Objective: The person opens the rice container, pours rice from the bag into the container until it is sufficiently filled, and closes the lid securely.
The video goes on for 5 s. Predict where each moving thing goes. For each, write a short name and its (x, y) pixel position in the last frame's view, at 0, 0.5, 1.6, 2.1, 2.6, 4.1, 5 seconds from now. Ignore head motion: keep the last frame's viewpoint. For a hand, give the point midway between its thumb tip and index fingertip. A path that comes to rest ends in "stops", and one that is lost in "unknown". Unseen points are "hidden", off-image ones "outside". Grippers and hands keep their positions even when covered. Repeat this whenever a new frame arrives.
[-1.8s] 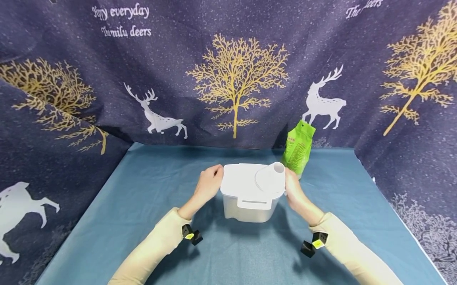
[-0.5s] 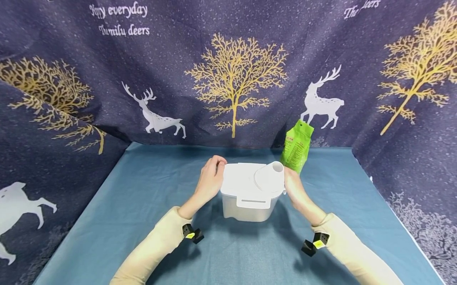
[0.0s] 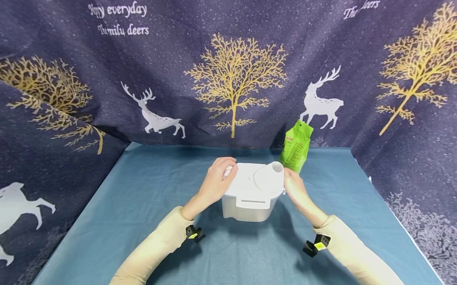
white container lid with spout: (253, 181) (253, 181) (254, 181) (254, 178) (251, 173) (224, 154) (204, 154)
left hand: (236, 169) (245, 173) (247, 175) (247, 172) (241, 168) (211, 151) (194, 152)
right hand: (280, 171) (280, 174) (277, 170) (281, 169) (282, 166) (269, 170) (269, 170)

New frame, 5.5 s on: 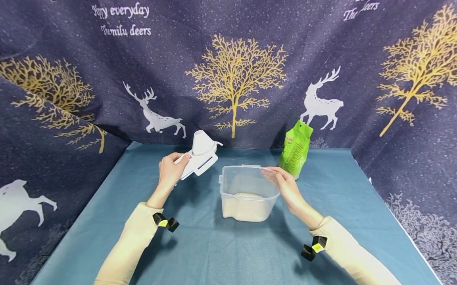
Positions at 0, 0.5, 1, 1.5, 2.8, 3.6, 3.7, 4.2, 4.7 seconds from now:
white container lid with spout: (197, 158) (191, 162) (186, 168) (183, 175) (181, 185) stops
left hand: (186, 155) (180, 160) (176, 165) (173, 172) (172, 186) (185, 173) (188, 174) (207, 175) (220, 169)

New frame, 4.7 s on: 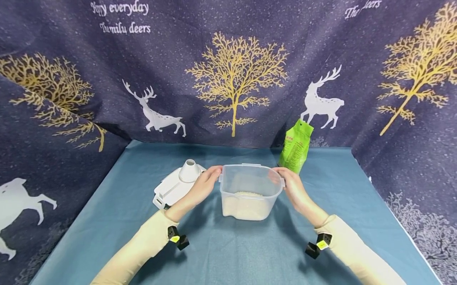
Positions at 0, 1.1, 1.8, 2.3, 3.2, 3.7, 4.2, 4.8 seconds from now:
right hand: (275, 171) (290, 175) (302, 174) (301, 173) (294, 170) (293, 169) (291, 167) (289, 163)

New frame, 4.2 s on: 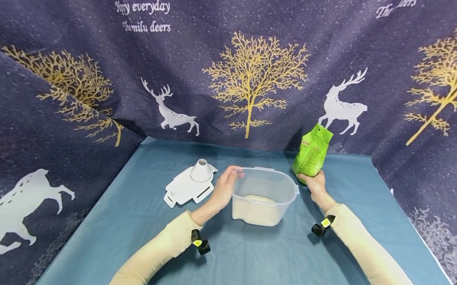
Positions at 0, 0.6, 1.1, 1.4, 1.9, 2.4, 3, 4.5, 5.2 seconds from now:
green rice bag: (312, 153) (312, 153) (312, 153) (313, 155) (314, 155) (314, 157) (314, 160) (314, 167) (314, 168)
right hand: (306, 173) (304, 168) (304, 169) (304, 169) (305, 170) (305, 171) (305, 174) (303, 182) (303, 183)

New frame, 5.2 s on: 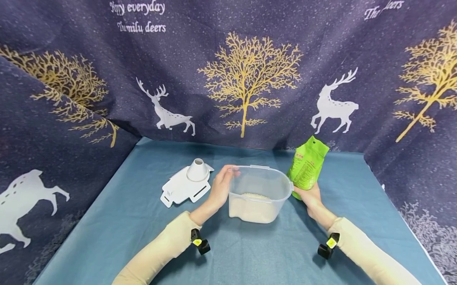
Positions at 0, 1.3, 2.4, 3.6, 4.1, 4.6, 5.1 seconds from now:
green rice bag: (308, 165) (307, 168) (307, 171) (305, 174) stops
right hand: (298, 181) (296, 183) (293, 186) (293, 190) (292, 189) (291, 191) (291, 194)

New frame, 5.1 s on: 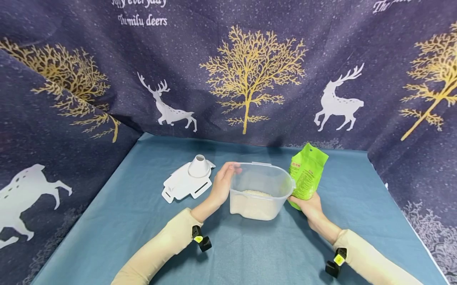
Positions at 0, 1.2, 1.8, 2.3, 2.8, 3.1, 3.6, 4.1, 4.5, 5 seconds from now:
green rice bag: (307, 173) (311, 174) (322, 167) (327, 164) (325, 167) (323, 166) (314, 166) (307, 165) (300, 167) (297, 166)
right hand: (293, 192) (293, 193) (301, 185) (305, 185) (308, 188) (310, 189) stops

